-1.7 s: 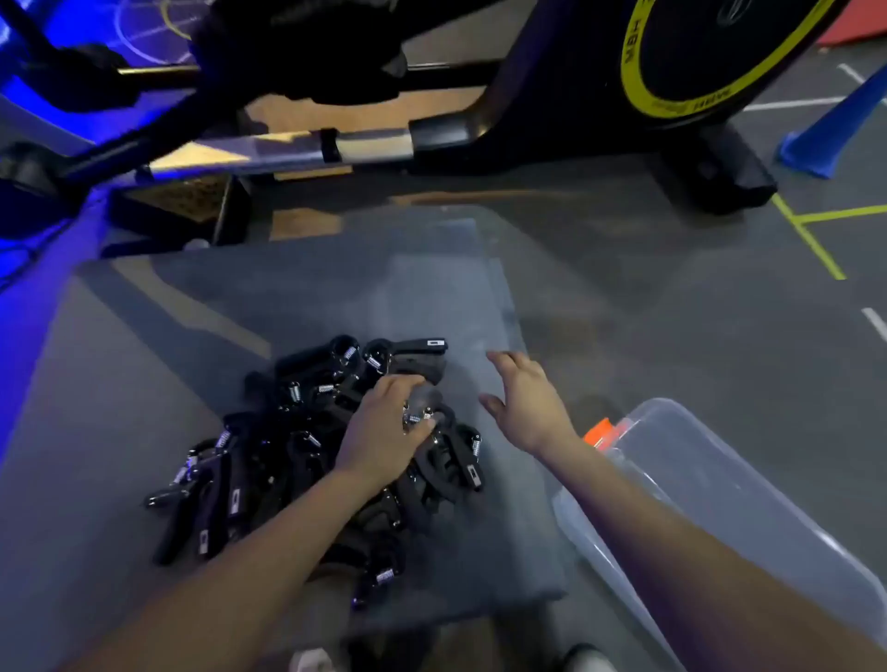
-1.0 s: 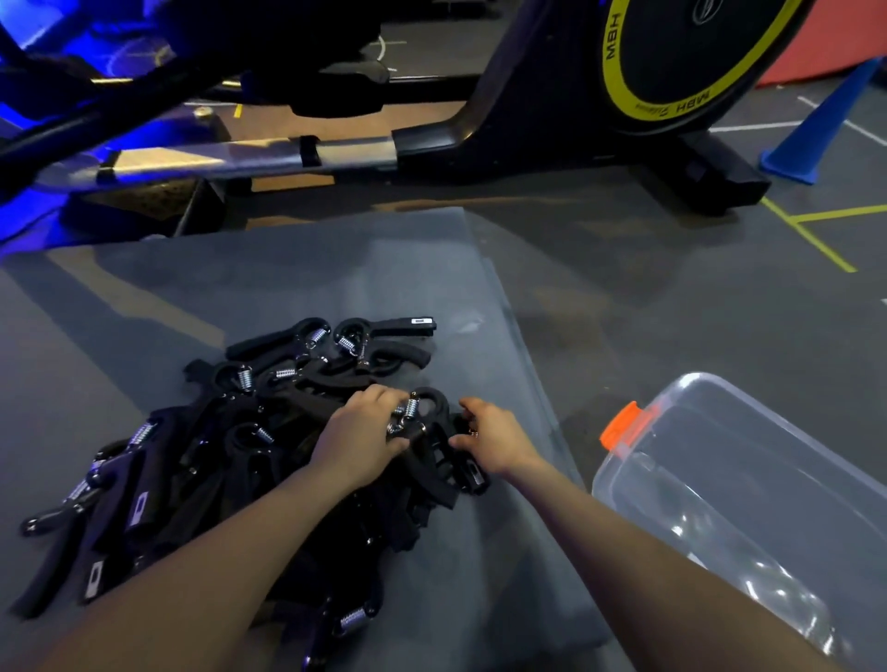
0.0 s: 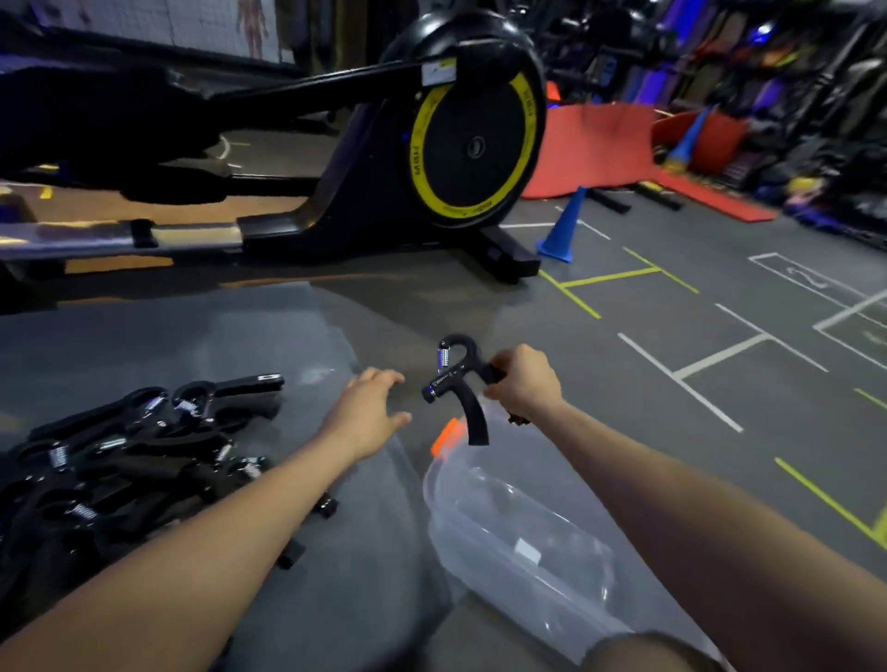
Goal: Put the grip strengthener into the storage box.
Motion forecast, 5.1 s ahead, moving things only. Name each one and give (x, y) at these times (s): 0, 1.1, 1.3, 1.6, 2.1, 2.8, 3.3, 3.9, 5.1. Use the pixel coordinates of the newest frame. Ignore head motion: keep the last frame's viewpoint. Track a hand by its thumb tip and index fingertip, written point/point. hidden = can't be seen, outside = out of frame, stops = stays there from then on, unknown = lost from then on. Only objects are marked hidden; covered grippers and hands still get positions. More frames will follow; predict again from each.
clear plastic storage box with orange latches: (561, 533) (579, 501) stops
black grip strengthener: (464, 384) (521, 489) (515, 483) (496, 482) (480, 495) stops
black grip strengthener: hidden (307, 490) (307, 490) (307, 490) (307, 490) (307, 490) (307, 490) (299, 488) (295, 434)
left hand: (409, 413)/(401, 378) (451, 459)/(453, 424) (463, 443)/(459, 406) (448, 458)/(469, 407) (447, 461)/(466, 410) (449, 460)/(467, 409) (391, 451)/(387, 425) (243, 504)/(244, 469) (318, 464)/(296, 443)
right hand: (497, 393)/(491, 387) (539, 509)/(535, 500) (531, 502)/(527, 490) (507, 499)/(507, 490) (498, 506)/(492, 499) (489, 507)/(482, 482) (448, 436)/(456, 417) (306, 507)/(328, 479) (313, 426)/(318, 424)

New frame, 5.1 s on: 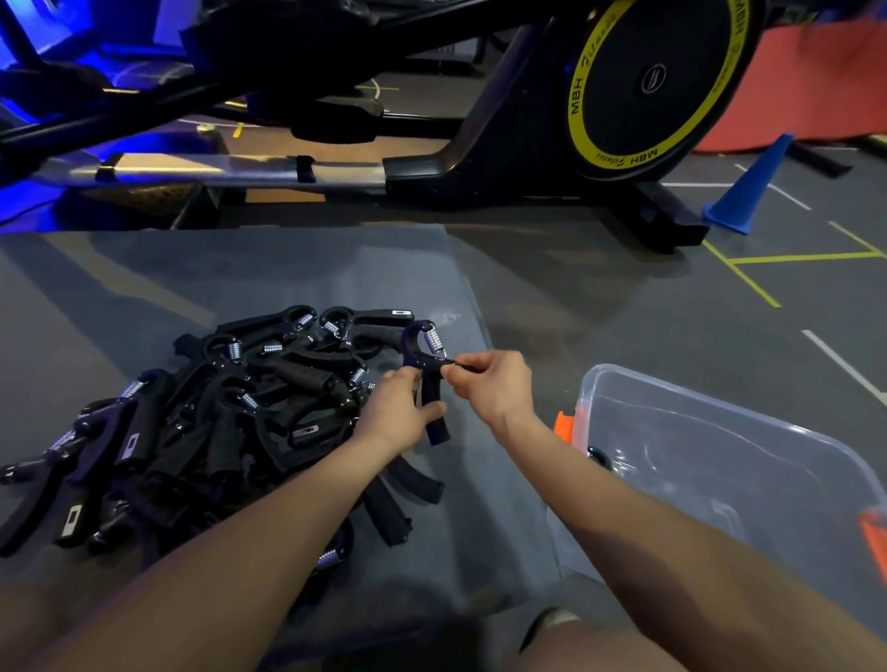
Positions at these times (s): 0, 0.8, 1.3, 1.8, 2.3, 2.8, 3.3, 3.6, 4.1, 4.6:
black grip strengthener: (427, 371) (532, 364) (649, 434) (604, 476) (596, 479) (604, 477) stops
black grip strengthener: (392, 488) (392, 488) (392, 488) (392, 488) (392, 488) (392, 488) (392, 488) (392, 488) (389, 473) (420, 385)
left hand: (445, 406)/(425, 381) (529, 361)/(544, 360) (606, 419)/(598, 386) (587, 410)/(599, 373) (594, 411)/(600, 374) (543, 393)/(533, 366) (393, 427)/(385, 394) (354, 469)/(350, 431) (355, 473)/(351, 436) (427, 373)/(408, 344)
right hand: (445, 367)/(449, 365) (543, 394)/(537, 377) (649, 472)/(664, 465) (609, 491)/(620, 488) (611, 503)/(609, 491) (603, 421)/(608, 403) (445, 439)/(456, 418) (403, 481)/(422, 451) (412, 490)/(411, 478) (440, 424)/(415, 410)

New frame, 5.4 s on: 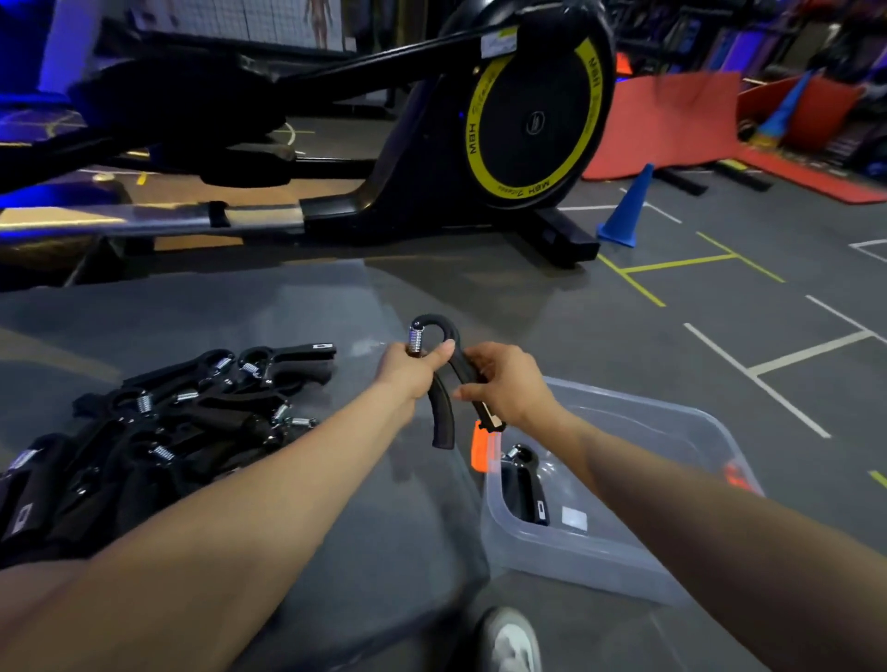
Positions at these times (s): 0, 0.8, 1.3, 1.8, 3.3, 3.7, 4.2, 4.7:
black grip strengthener: (445, 370) (536, 461) (527, 469) (526, 478) stops
black grip strengthener: hidden hidden hidden hidden (224, 540) (269, 489) (376, 379) (448, 381)
left hand: (452, 338)/(431, 354) (520, 446)/(509, 396) (525, 452)/(510, 396) (519, 446)/(504, 402) (171, 592)/(169, 535) (247, 522)/(247, 474) (369, 390)/(358, 372) (418, 376)/(402, 354)
right hand: (451, 396)/(460, 367) (537, 474)/(547, 464) (535, 481)/(538, 471) (542, 445)/(547, 428) (267, 549)/(263, 533) (302, 477)/(290, 468) (386, 363)/(408, 384) (461, 364)/(459, 362)

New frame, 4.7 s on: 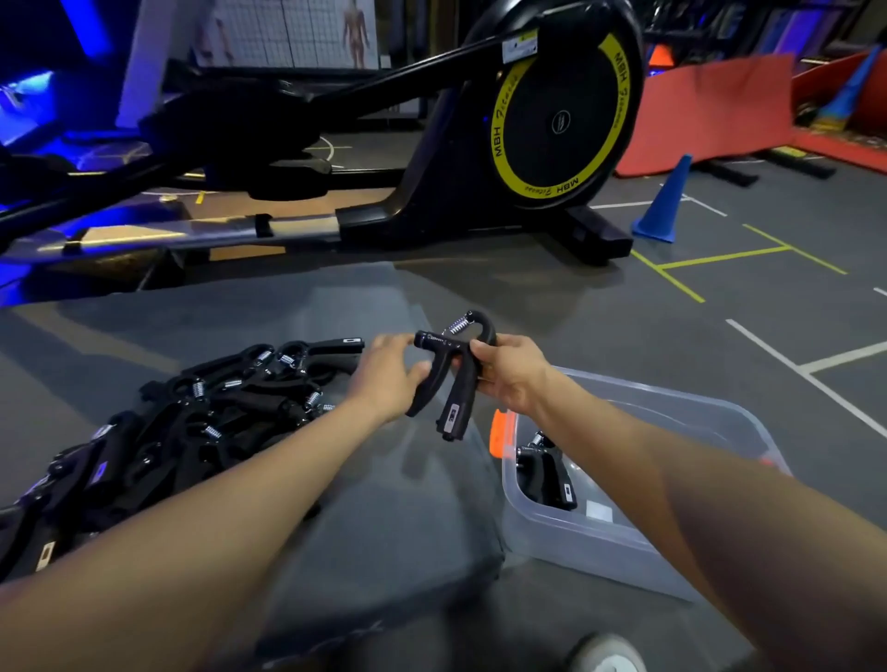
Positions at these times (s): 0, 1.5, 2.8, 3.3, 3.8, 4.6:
black grip strengthener: (456, 363) (548, 455) (532, 444) stops
black grip strengthener: (257, 398) (257, 398) (257, 398) (257, 398) (256, 382) (390, 310)
left hand: (429, 359)/(416, 340) (520, 427)/(516, 386) (306, 444)/(298, 414) (211, 430)/(202, 402) (231, 408)/(220, 384) (389, 342)/(387, 327)
right hand: (469, 348)/(466, 345) (559, 473)/(560, 468) (383, 412)/(394, 391) (249, 413)/(263, 381) (267, 394)/(278, 376) (418, 346)/(423, 311)

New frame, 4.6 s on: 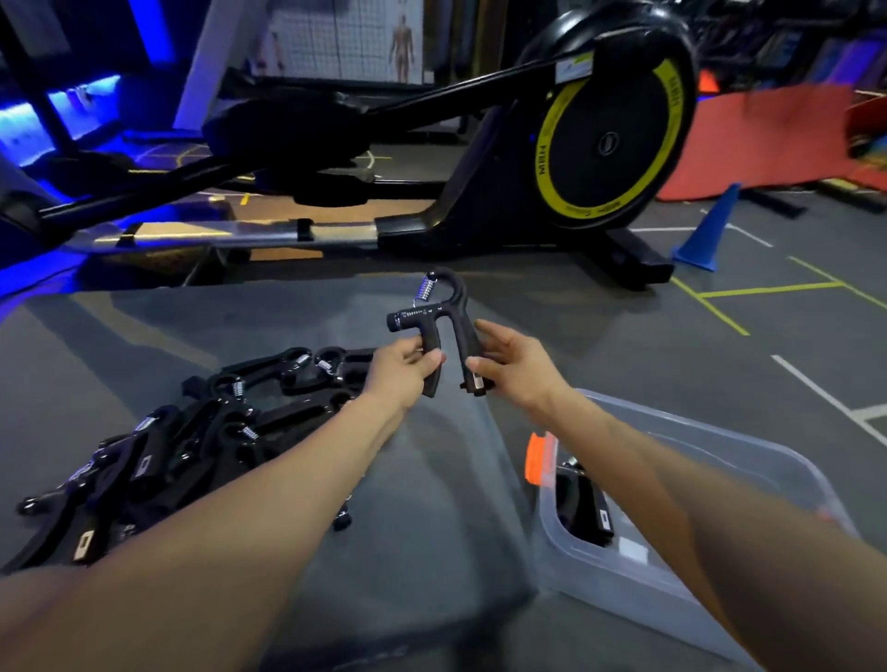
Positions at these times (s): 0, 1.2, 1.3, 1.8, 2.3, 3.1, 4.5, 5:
black grip strengthener: (441, 326) (584, 482) (584, 484) (589, 496) stops
black grip strengthener: hidden hidden hidden hidden hidden (313, 406) (531, 325) (675, 429)
left hand: (439, 358)/(437, 342) (563, 464)/(562, 415) (563, 465)/(562, 416) (545, 452)/(537, 415) (354, 391)/(343, 361) (294, 414)/(291, 389) (510, 347)/(521, 355) (645, 447)/(625, 423)
right hand: (469, 365)/(474, 328) (606, 500)/(602, 482) (607, 501)/(601, 483) (591, 445)/(601, 428) (421, 381)/(432, 361) (335, 422)/(345, 413) (534, 360)/(547, 333) (678, 465)/(682, 441)

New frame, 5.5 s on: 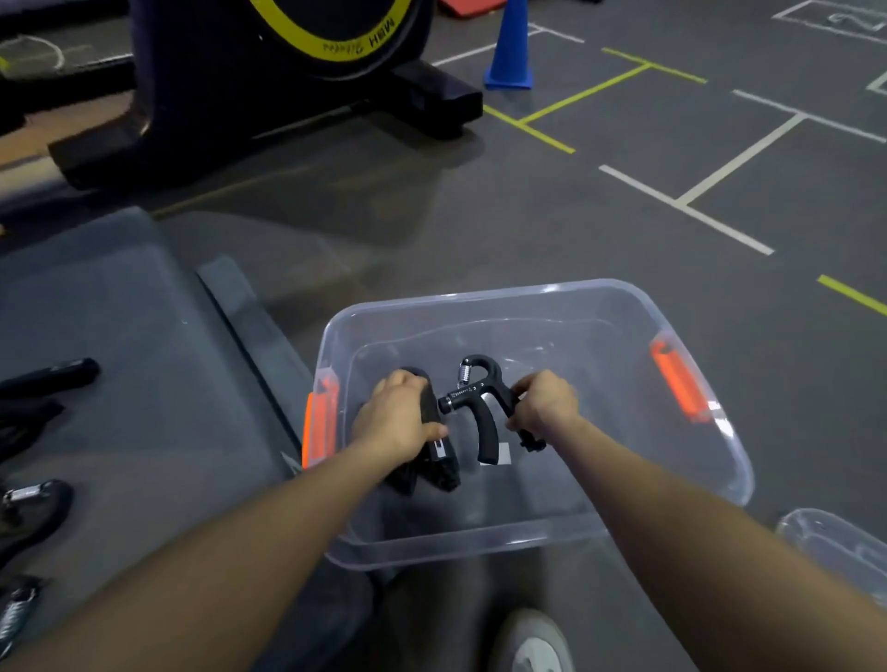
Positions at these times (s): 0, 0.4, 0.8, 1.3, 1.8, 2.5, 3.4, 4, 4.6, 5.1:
black grip strengthener: (488, 402) (483, 417) (482, 420) (491, 449) (491, 449) (491, 449) (491, 449) (491, 449) (491, 449) hidden
black grip strengthener: outside outside outside outside outside outside outside (395, 325) (488, 387) (487, 416)
left hand: (445, 423)/(423, 375) (425, 352)/(419, 294) (420, 359)/(421, 294) (389, 351)/(385, 300) outside outside outside (412, 331)/(399, 339) (448, 423)/(426, 379) (445, 455)/(412, 380)
right hand: (517, 426)/(508, 411) (509, 443)/(506, 434) (511, 440)/(504, 434) (470, 377)/(475, 349) (120, 392)/(149, 351) (30, 508)/(63, 481) (58, 345)/(78, 309) (430, 388)/(426, 314) (513, 424)/(502, 397) (516, 443)/(506, 427)

